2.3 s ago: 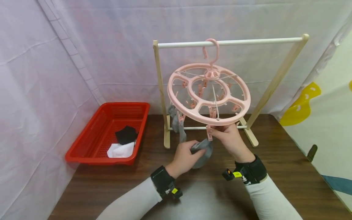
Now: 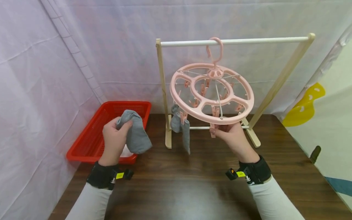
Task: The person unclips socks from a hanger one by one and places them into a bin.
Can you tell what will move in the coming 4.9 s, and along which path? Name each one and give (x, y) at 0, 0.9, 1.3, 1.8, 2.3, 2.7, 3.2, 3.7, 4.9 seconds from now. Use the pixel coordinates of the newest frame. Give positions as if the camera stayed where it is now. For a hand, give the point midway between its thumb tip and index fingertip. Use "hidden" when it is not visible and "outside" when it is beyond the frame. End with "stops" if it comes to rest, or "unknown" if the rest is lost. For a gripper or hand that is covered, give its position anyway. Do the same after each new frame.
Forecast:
gray sock: (135, 131) (124, 134) (124, 133) (129, 145) stops
left hand: (129, 123) (123, 123) (122, 125) (120, 122) (131, 122) (144, 121) (169, 108) (184, 104) (204, 113)
right hand: (211, 126) (209, 127) (208, 128) (207, 129) (207, 129) (207, 128) (211, 127) (212, 127) (229, 121)

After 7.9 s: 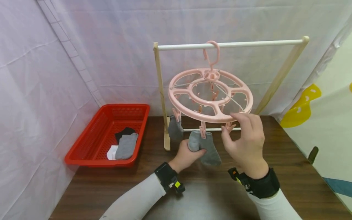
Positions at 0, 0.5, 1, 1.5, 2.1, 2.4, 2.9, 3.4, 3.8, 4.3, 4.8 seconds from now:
gray sock: (206, 147) (199, 143) (196, 143) (201, 146) (203, 147) (203, 147) (203, 147) (202, 147) (196, 149) (183, 150) (165, 142)
left hand: (202, 147) (202, 146) (203, 148) (206, 149) (207, 150) (206, 151) (206, 149) (203, 150) (197, 151) (184, 149) (166, 139)
right hand: (226, 122) (207, 138) (203, 132) (201, 128) (203, 129) (203, 129) (204, 130) (205, 128) stops

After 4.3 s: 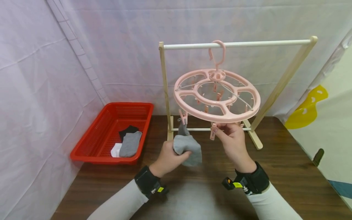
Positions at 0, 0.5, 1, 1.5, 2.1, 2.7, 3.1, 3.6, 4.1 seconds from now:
gray sock: (189, 149) (171, 140) (150, 134) (131, 128) (125, 136) (126, 136) (127, 141) stops
left hand: (188, 148) (170, 137) (150, 131) (126, 121) (124, 130) (128, 131) (127, 129) (133, 124) (163, 121)

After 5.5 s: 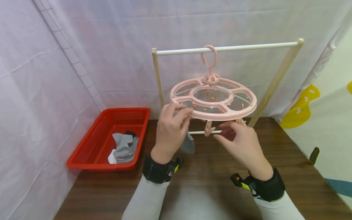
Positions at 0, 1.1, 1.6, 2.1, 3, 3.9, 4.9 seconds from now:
pink round clip hanger: (213, 97) (210, 97) (209, 96) (209, 96) (212, 96) (211, 96) (206, 97)
gray sock: (188, 144) (188, 144) (188, 144) (188, 144) (188, 144) (188, 144) (202, 144)
left hand: (191, 112) (200, 116) (185, 109) (184, 107) (194, 112) (197, 119) (201, 136)
right hand: (215, 131) (233, 114) (236, 112) (238, 111) (237, 113) (231, 114) (226, 117)

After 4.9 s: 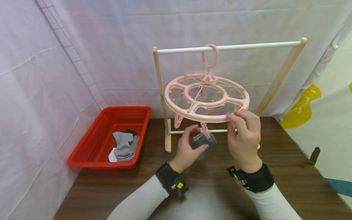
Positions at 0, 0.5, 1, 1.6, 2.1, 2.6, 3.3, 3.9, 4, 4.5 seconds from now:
gray sock: (203, 144) (203, 147) (206, 149) (204, 151) (206, 154) (207, 154) (206, 152) (203, 152) (201, 153) (188, 157)
left hand: (201, 136) (204, 141) (207, 145) (207, 146) (211, 148) (211, 148) (210, 146) (205, 148) (203, 149) (189, 153)
right hand: (227, 116) (226, 116) (226, 120) (209, 134) (204, 130) (204, 131) (206, 129) (209, 128) stops

